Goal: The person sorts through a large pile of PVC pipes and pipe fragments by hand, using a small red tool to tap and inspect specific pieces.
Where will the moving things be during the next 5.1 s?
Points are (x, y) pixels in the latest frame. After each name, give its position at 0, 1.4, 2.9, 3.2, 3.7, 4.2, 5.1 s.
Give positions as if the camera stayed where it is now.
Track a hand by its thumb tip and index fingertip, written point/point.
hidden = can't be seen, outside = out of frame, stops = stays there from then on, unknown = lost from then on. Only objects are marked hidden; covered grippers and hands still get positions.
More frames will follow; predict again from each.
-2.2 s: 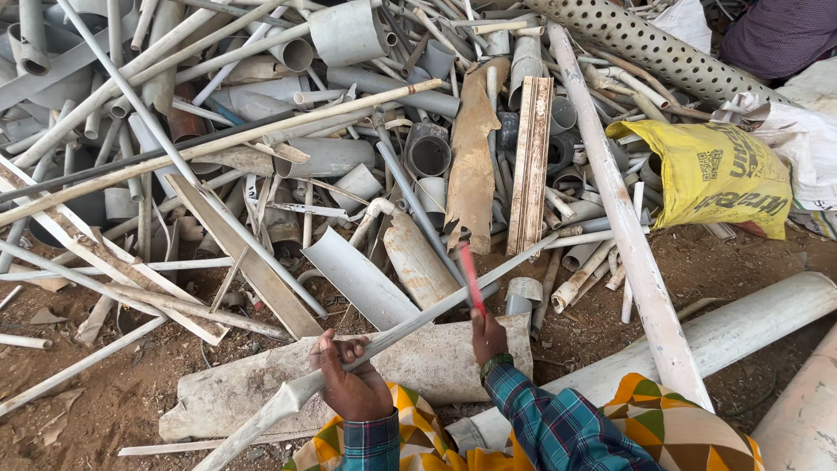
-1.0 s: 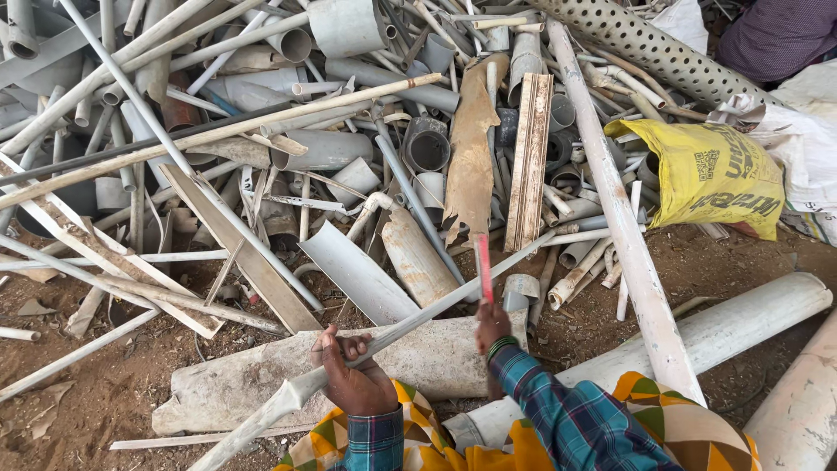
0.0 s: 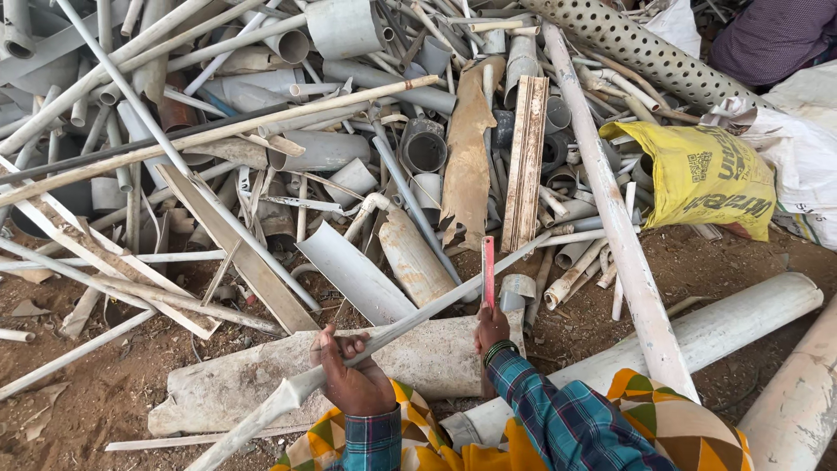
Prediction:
flat metal blade with red end: (489, 307) (423, 333) (439, 314) (421, 319) (435, 314) (446, 307) (444, 301)
left hand: (322, 341)/(332, 331) (323, 336)/(332, 328) (321, 337)/(301, 319) (329, 334)/(311, 318) (326, 337)/(311, 320) (330, 332)/(319, 314) (333, 327)/(321, 310)
right hand: (480, 302)/(476, 318) (426, 337)/(423, 343) (434, 315)/(444, 323) (425, 328)/(434, 335) (434, 319)/(444, 325) (438, 312)/(446, 314) (437, 312)/(437, 329)

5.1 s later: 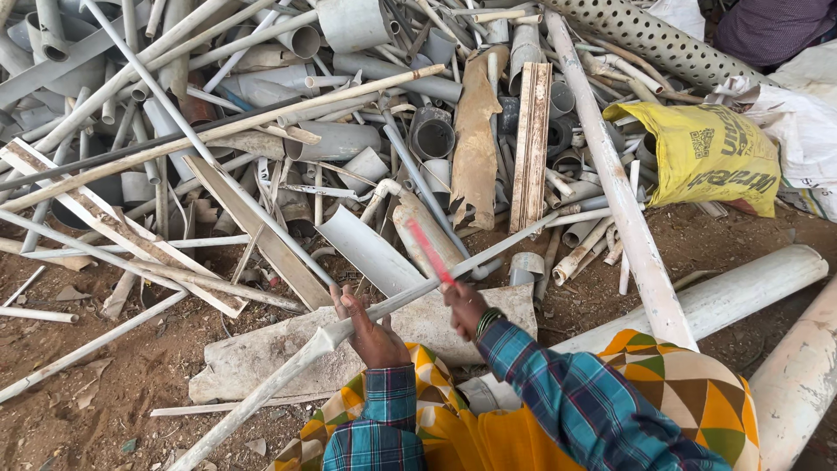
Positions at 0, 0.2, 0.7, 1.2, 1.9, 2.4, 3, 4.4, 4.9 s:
flat metal blade with red end: (447, 280) (420, 310) (408, 327) (428, 299) (412, 327) (390, 339) (432, 298) (413, 318) (389, 331)
left hand: (344, 300)/(333, 288) (339, 302)/(330, 286) (329, 311)/(345, 273) (332, 311)/(357, 271) (333, 309)/(356, 269) (308, 316)/(316, 278) (318, 310)/(324, 279) (321, 309)/(335, 281) (322, 312)/(330, 287)
right hand: (441, 290)/(442, 307) (422, 317)/(423, 335) (411, 327)/(412, 332) (429, 310)/(423, 314) (413, 335)/(412, 339) (398, 344)/(401, 346) (427, 300)/(426, 309) (409, 317)/(409, 315) (391, 339)/(393, 339)

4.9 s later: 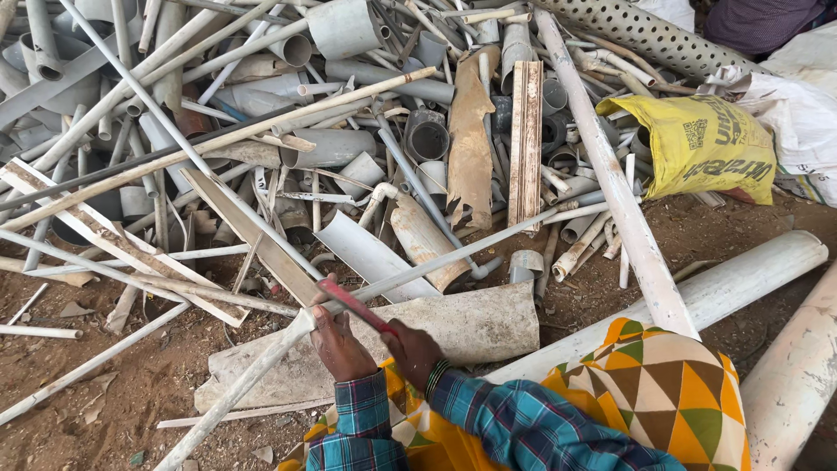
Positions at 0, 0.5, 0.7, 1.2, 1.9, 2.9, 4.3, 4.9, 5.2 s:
long bent gray PVC pipe: (353, 298) (357, 297) (355, 305) (357, 302) (348, 295) (326, 292) (296, 317) (259, 354) (313, 339)
flat metal blade with red end: (385, 328) (389, 303) (413, 274) (382, 276) (391, 313) (449, 259) (480, 258) (476, 245) (467, 272)
left hand: (311, 312)/(320, 287) (317, 306)/(303, 286) (317, 314)/(294, 295) (314, 316)/(293, 298) (303, 306)/(318, 284) (291, 297)/(286, 292) (174, 368)/(227, 355) (251, 320)/(278, 305) (234, 382)/(246, 365)
right hand: (386, 336)/(390, 336) (394, 306)/(399, 316) (407, 276)/(420, 285) (378, 281)/(394, 292) (390, 318)/(395, 318) (442, 265)/(441, 276) (468, 274)/(477, 253) (467, 265)/(474, 249) (456, 290)/(468, 260)

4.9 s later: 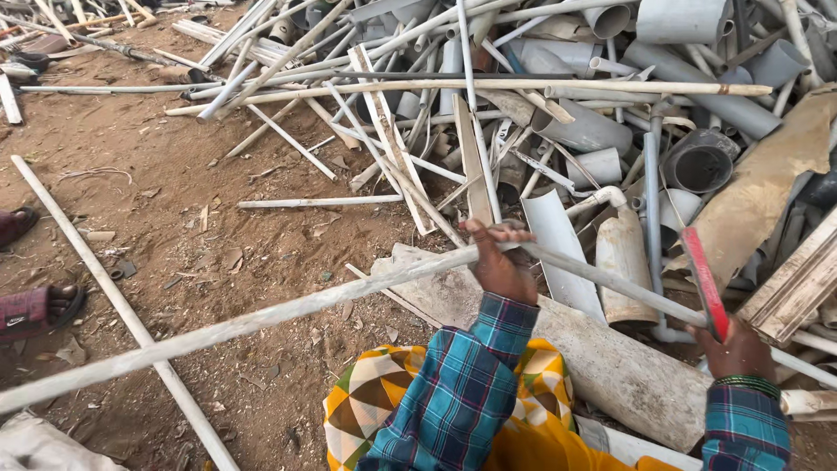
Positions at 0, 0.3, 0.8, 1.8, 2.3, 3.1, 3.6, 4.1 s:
long bent gray PVC pipe: (451, 259) (494, 279) (545, 297) (531, 282) (600, 294) (567, 285) (551, 277) (549, 279)
flat metal blade with red end: (718, 318) (681, 335) (694, 350) (681, 346) (728, 365) (674, 356) (669, 351) (668, 345)
left hand: (471, 227)/(495, 230) (429, 263)/(442, 259) (460, 269)/(485, 284) (433, 257)/(461, 265) (561, 293)/(557, 263) (515, 262)/(515, 257) (494, 251)/(492, 239) (499, 254)/(497, 239)
right hand: (687, 328)/(710, 320) (653, 342)/(694, 325) (680, 347)/(693, 348) (668, 340)/(677, 339) (724, 361)/(727, 362) (670, 348)/(678, 347) (665, 343)/(662, 343) (660, 344)/(667, 340)

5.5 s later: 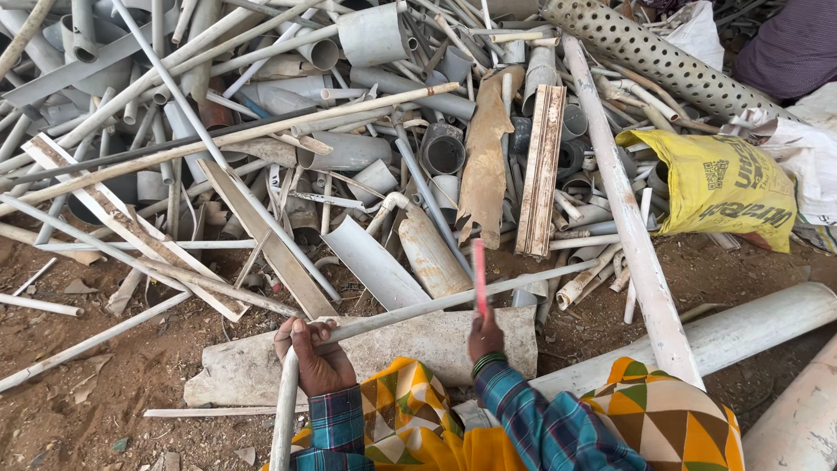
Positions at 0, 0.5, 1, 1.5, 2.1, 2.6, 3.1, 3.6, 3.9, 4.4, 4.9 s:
flat metal blade with red end: (483, 307) (448, 319) (451, 315) (459, 311) (506, 326) (448, 324) (451, 312) (395, 338) (497, 335) (479, 310) (429, 317)
left hand: (295, 327)/(293, 322) (297, 328)/(294, 323) (284, 327)/(283, 323) (285, 324)/(286, 321) (276, 327)/(276, 326) (296, 325)/(294, 322) (295, 318)/(294, 316) (299, 315)/(296, 312) (297, 321)/(294, 316) (296, 326)/(300, 326) (315, 324)/(295, 300)
right hand: (478, 308)/(482, 304) (447, 324)/(446, 321) (449, 321)/(453, 316) (456, 318)/(460, 311) (501, 316)/(497, 315) (444, 325)/(442, 329) (445, 315)/(445, 320) (402, 349)/(405, 349) (494, 323)/(489, 330) (470, 309)/(475, 306) (430, 324)/(434, 312)

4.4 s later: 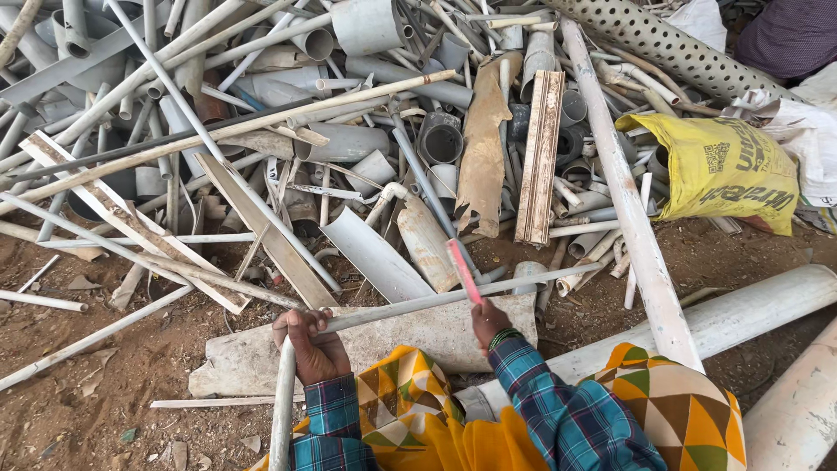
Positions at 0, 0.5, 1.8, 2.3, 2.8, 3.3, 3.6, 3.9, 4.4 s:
long bent gray PVC pipe: (361, 318) (364, 317) (376, 317) (378, 317) (374, 315) (376, 312) (378, 313) (373, 314) (371, 317)
flat metal blade with red end: (477, 301) (427, 308) (437, 329) (456, 335) (464, 330) (473, 323) (383, 345) (461, 330) (424, 339)
left hand: (290, 319)/(295, 319) (310, 317)/(290, 293) (328, 313)/(310, 290) (327, 313)/(309, 289) (321, 311)/(311, 287) (319, 308)/(312, 286) (318, 311)/(312, 288) (314, 311)/(310, 286) (316, 317)/(305, 289)
right hand: (468, 300)/(474, 298) (428, 316)/(432, 304) (427, 326)/(425, 333) (450, 321)/(444, 327) (462, 314)/(455, 325) (465, 314)/(458, 321) (387, 347)/(392, 346) (457, 315)/(452, 325) (409, 317)/(405, 325)

